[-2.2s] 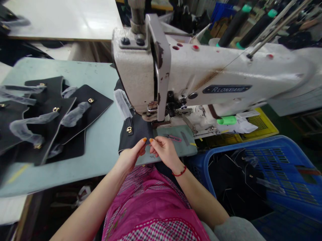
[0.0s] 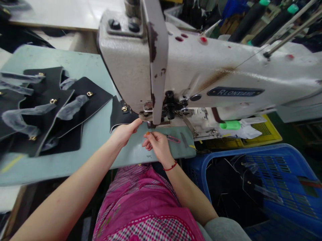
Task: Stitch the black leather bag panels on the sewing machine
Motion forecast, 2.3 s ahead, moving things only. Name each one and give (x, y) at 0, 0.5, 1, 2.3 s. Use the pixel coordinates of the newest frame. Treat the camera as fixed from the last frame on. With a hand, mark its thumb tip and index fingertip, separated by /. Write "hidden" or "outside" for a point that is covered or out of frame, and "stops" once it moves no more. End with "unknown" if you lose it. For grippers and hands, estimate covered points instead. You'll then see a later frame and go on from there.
black leather panel with wrapped handle: hidden hidden (113, 127) (104, 138)
right hand: (147, 132)/(143, 138) (149, 135)/(146, 141) (153, 135)/(150, 137) (144, 124)/(150, 135)

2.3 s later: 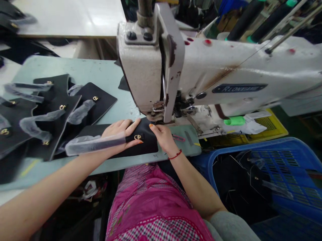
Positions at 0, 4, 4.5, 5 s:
black leather panel with wrapped handle: (113, 139) hidden (107, 129) (117, 143)
right hand: (150, 125)/(156, 135) (153, 136)/(150, 144) (153, 140)/(149, 148) (154, 143)/(151, 150)

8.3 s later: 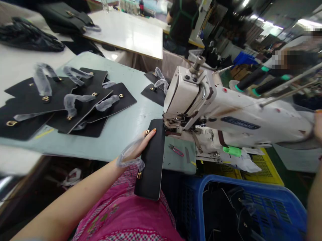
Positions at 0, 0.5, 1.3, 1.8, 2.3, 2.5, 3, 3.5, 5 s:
black leather panel with wrapped handle: (151, 159) (141, 158) (124, 157) (156, 95) stops
black leather panel with wrapped handle: (78, 107) (78, 107) (78, 107) (84, 110) (99, 126) (127, 146) (131, 154) (135, 151) (131, 217)

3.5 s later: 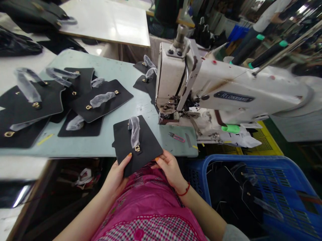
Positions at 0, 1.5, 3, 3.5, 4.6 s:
black leather panel with wrapped handle: (136, 143) (135, 193) (141, 163) (140, 162) (136, 162)
right hand: (155, 159)/(153, 151) (185, 164)/(178, 176) (153, 157)/(145, 152) (147, 154)/(140, 153) (138, 152)/(130, 150)

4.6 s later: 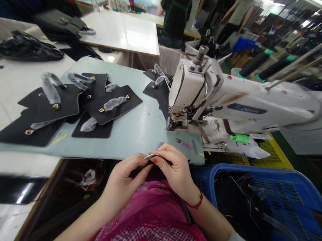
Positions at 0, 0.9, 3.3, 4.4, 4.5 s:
black leather panel with wrapped handle: (151, 167) (152, 169) (136, 149) (158, 116) (158, 116)
left hand: (149, 165)/(150, 169) (148, 164)/(149, 169) (138, 172)/(136, 166) (164, 117)/(162, 115) (164, 117)/(163, 115)
right hand: (153, 158)/(146, 155) (153, 155)/(147, 159) (154, 170)/(152, 178) (169, 124)/(165, 134) (169, 124)/(165, 134)

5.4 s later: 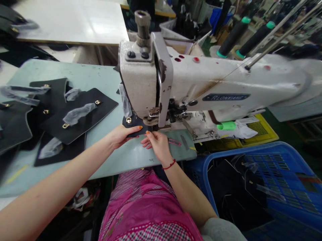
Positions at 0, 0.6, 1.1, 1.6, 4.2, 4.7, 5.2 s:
black leather panel with wrapped handle: (131, 115) (129, 112) (128, 112) (121, 107) (117, 143) (117, 143) (114, 144)
pink thread snips: (174, 141) (174, 141) (174, 141) (174, 141) (148, 137) (161, 138) (175, 145)
left hand: (142, 128)/(141, 124) (141, 125)/(141, 121) (141, 123)/(140, 120) (140, 123)/(137, 120) (130, 73)/(128, 68) (123, 178)/(134, 169) (134, 144)/(136, 139)
right hand: (147, 130)/(144, 137) (147, 126)/(142, 135) (144, 124)/(138, 133) (145, 125)/(141, 133) (149, 140)/(149, 143) (161, 140)/(158, 137) (150, 137)/(152, 145)

